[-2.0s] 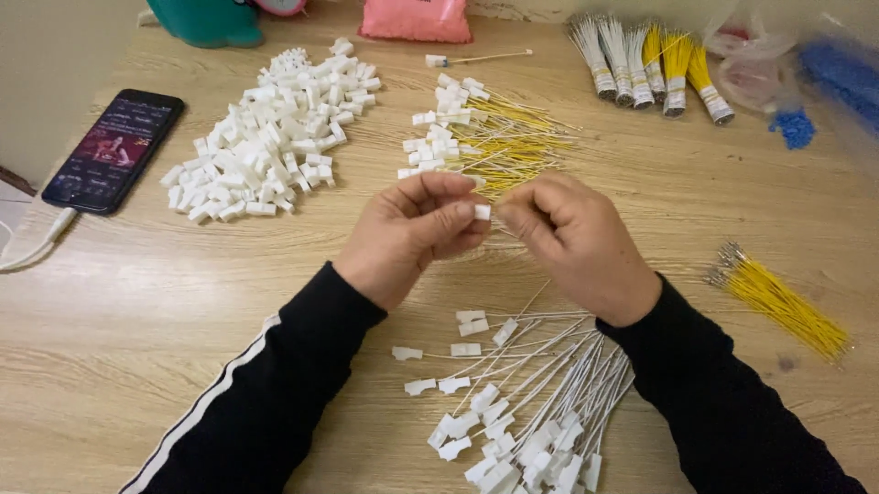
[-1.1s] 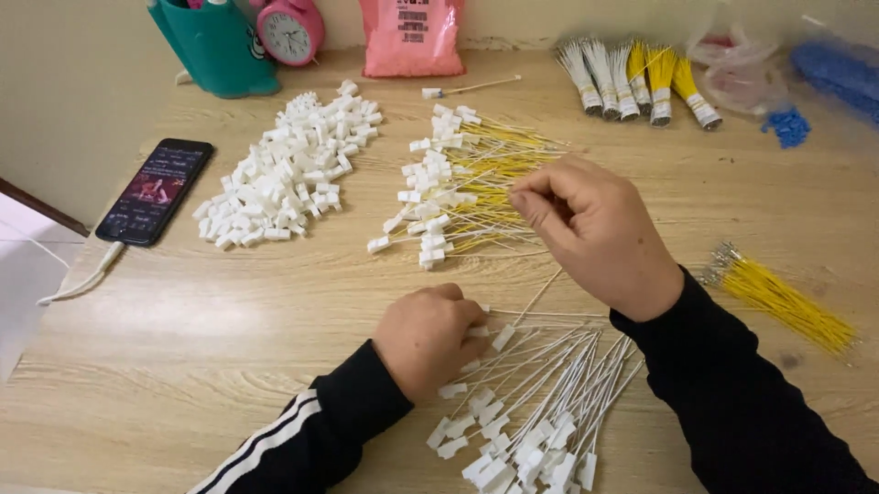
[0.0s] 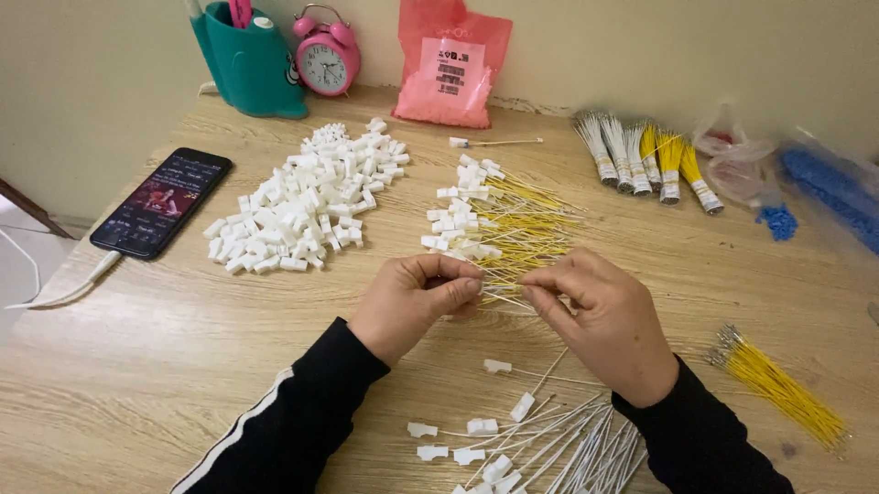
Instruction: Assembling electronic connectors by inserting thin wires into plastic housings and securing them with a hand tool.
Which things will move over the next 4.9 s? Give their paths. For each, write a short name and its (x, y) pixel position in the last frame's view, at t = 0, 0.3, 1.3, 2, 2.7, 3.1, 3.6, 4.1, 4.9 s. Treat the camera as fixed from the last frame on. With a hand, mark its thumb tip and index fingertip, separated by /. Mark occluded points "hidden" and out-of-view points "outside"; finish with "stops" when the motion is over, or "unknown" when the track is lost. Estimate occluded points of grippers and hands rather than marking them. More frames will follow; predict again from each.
bundle of yellow wires: (779, 388) (779, 388) (779, 388) (779, 388) (779, 388) (779, 388) (777, 367) (774, 353) (858, 356)
white connector with wire: (475, 285) (484, 291) (489, 291) (491, 296) (497, 299) (467, 306) hidden hidden hidden
left hand: (477, 286)/(479, 281) (486, 292)/(486, 289) (476, 288)/(481, 277) (480, 292)/(484, 278) (483, 296)/(486, 285) (473, 244)/(474, 217) (485, 328)/(497, 299) (470, 338)/(483, 309) (475, 340)/(484, 318)
right hand: (524, 291)/(522, 283) (520, 296)/(518, 294) (531, 295)/(527, 301) (529, 300)/(528, 308) (519, 295)/(518, 303) (718, 305)/(728, 280) (755, 373)/(772, 378) (743, 366)/(759, 356) (875, 318)/(813, 335)

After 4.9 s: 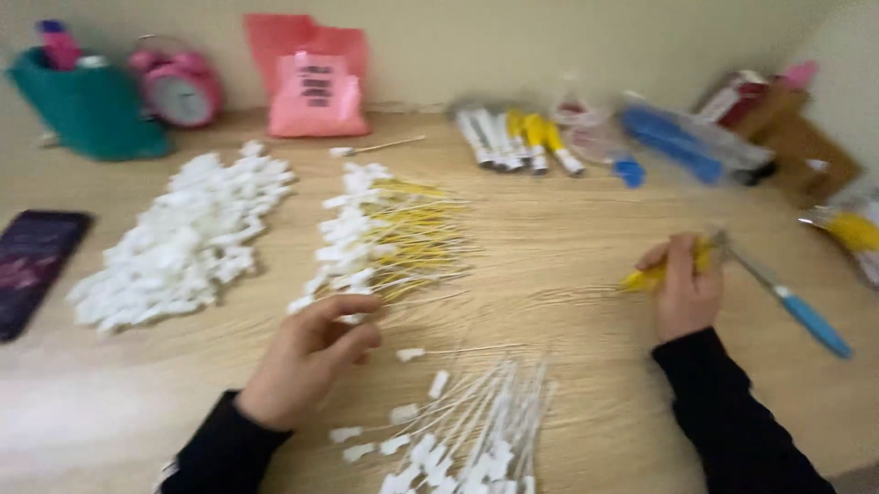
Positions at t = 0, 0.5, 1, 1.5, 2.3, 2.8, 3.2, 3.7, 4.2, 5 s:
bundle of yellow wires: (673, 266) (545, 237) (409, 247) (388, 259) (396, 256) (396, 255) (400, 254) (400, 264) (398, 270) (520, 177)
white connector with wire: (409, 354) (414, 349) (376, 275) (373, 278) (372, 280) (368, 281) (371, 283) (377, 286) (380, 289) hidden
left hand: (376, 334)/(383, 311) (418, 360)/(415, 344) (376, 278)/(380, 268) (374, 276)/(380, 272) (360, 274)/(378, 266) (357, 269)/(376, 265) (359, 271)/(377, 268) (367, 275)/(381, 273) (371, 277)/(383, 276) (469, 374)/(434, 348)
right hand: (687, 234)/(653, 259) (525, 208)/(527, 249) (407, 265)/(415, 274) (391, 274)/(395, 274) (394, 275)/(403, 281) (393, 268)/(414, 281) (397, 269)/(418, 279) (398, 279)/(416, 292) (395, 285)/(413, 293) (497, 165)/(482, 196)

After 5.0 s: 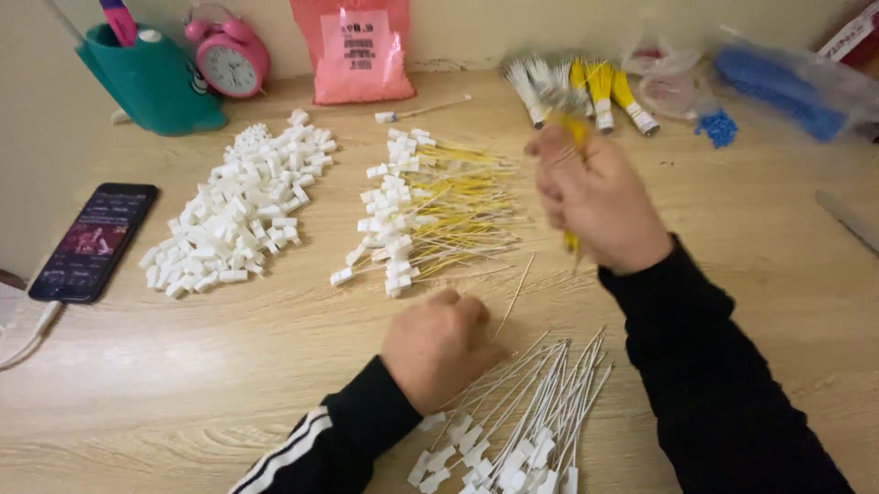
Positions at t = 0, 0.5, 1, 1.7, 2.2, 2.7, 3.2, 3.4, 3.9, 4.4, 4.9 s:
bundle of yellow wires: (571, 137) (541, 163) (453, 234) (461, 226) (465, 229) (471, 231) (467, 234) (455, 241) (458, 238) (452, 246) (448, 247)
left hand: (512, 355)/(476, 326) (474, 318)/(463, 322) (408, 253)/(410, 243) (410, 251)/(417, 254) (412, 253)/(420, 252) (397, 252)/(411, 237) (386, 239)/(406, 242) (384, 236)/(409, 249) (385, 239)/(410, 251) (397, 239)/(420, 253) (397, 237)/(415, 253)
right hand: (547, 124)/(529, 161) (516, 159)/(490, 176) (424, 240)/(442, 264) (438, 237)/(449, 259) (433, 251)/(438, 247) (450, 248)/(452, 244) (436, 256)/(442, 259) (436, 254)/(446, 255) (436, 251)/(446, 253) (437, 261)/(437, 251) (423, 255)/(438, 253)

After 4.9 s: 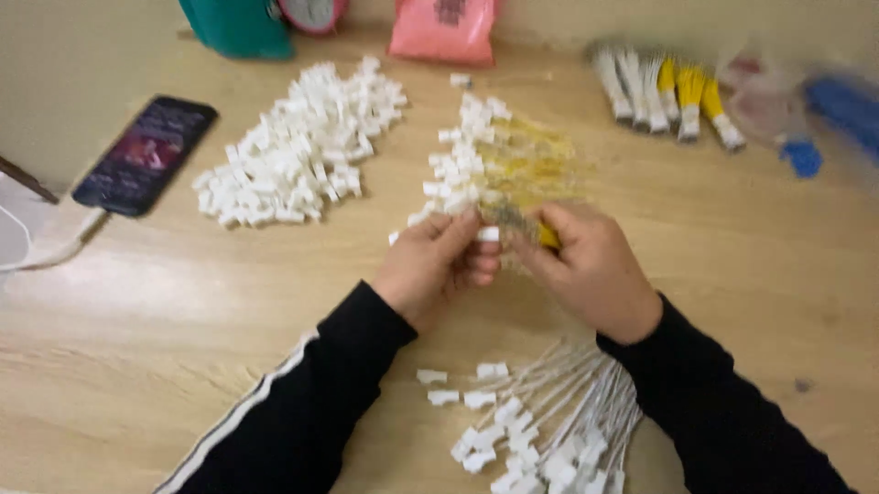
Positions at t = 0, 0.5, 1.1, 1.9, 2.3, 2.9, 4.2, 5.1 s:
bundle of yellow wires: (536, 231) (592, 187) (673, 143) (569, 197) (551, 204) (560, 210) (553, 211) (685, 141)
white connector with wire: (488, 235) (499, 212) hidden hidden hidden hidden hidden hidden
white connector with wire: hidden hidden hidden (522, 215) (504, 226) (488, 218) (497, 225) hidden
left hand: (477, 210)/(486, 230) (494, 187)/(501, 203) (493, 384)/(483, 356) (524, 209)/(519, 195) (501, 215)/(501, 214) (479, 216)/(488, 197) (490, 220)/(495, 206) (478, 240)/(473, 191)
right hand: (508, 234)/(521, 235) (563, 188)/(566, 214) (638, 148)/(648, 170) (555, 208)/(568, 236) (520, 222)/(518, 216) (534, 223)/(546, 238) (530, 227)/(549, 245) (655, 132)/(645, 140)

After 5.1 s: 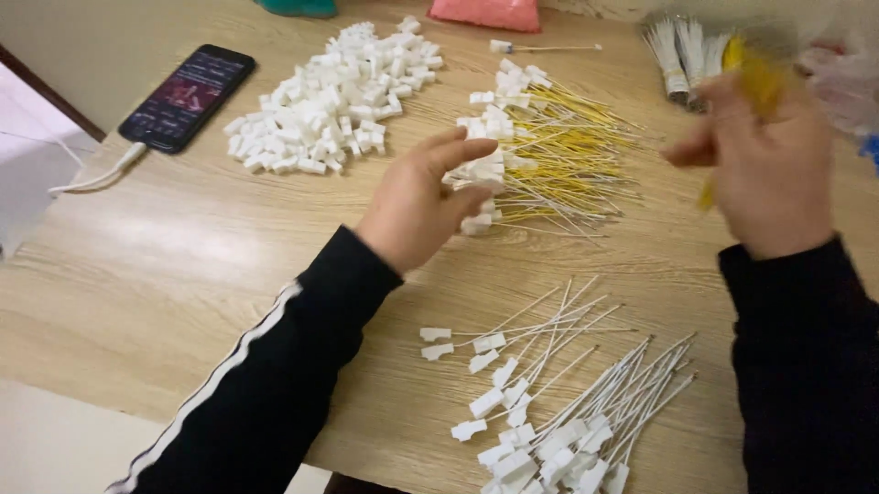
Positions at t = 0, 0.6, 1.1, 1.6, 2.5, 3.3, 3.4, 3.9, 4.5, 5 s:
bundle of yellow wires: (749, 91) (666, 114) (614, 140) (579, 179) (601, 160) (584, 173) (583, 173) (586, 169) (593, 167) (572, 179)
white connector with wire: (437, 351) (438, 346) (500, 220) (514, 185) (512, 186) (516, 189) (515, 189) (516, 191) (513, 189) (521, 194)
left hand: (496, 191)/(497, 140) (442, 356)/(439, 347) (493, 207)/(506, 199) (519, 185)/(519, 184) (506, 168)/(525, 173) (508, 171)/(522, 175) (508, 168)/(522, 172) (511, 172)/(522, 176) (508, 170)/(521, 175) (516, 176)/(526, 179)
right hand: (713, 79)/(699, 91) (641, 117)/(616, 145) (601, 147)/(592, 174) (550, 183)/(563, 208) (565, 186)/(561, 181) (555, 187)/(575, 205) (551, 191)/(567, 206) (553, 194)/(572, 214) (567, 190)/(588, 209) (548, 197)/(573, 212)

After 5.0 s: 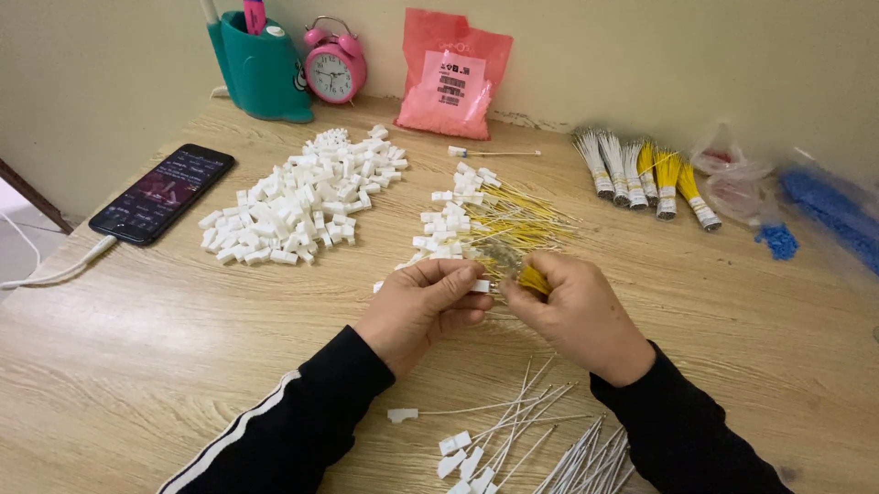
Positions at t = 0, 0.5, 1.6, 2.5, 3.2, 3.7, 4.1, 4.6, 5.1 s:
bundle of yellow wires: (522, 273) (518, 269) (541, 256) (552, 258) (547, 257) (578, 250) (536, 265) (537, 268) (530, 273)
white connector with wire: (479, 285) (481, 285) (488, 266) (456, 290) hidden hidden hidden hidden hidden
white connector with wire: (401, 414) (401, 414) (401, 414) (401, 414) (437, 297) (469, 274) (469, 274) (471, 275) (478, 285)
left hand: (474, 271)/(484, 272) (478, 270)/(484, 269) (488, 253)/(493, 258) (466, 316)/(455, 283) (433, 297)/(443, 291) (464, 270)/(472, 262) (461, 268)/(472, 265) (463, 269)/(477, 265) (468, 277)/(481, 271)
right hand: (503, 289)/(525, 302) (493, 275)/(501, 291) (518, 253)/(523, 280) (517, 267)/(528, 279) (520, 279)/(524, 282) (549, 276)/(556, 285) (506, 278)/(526, 299) (508, 274)/(531, 300) (503, 283)/(532, 308)

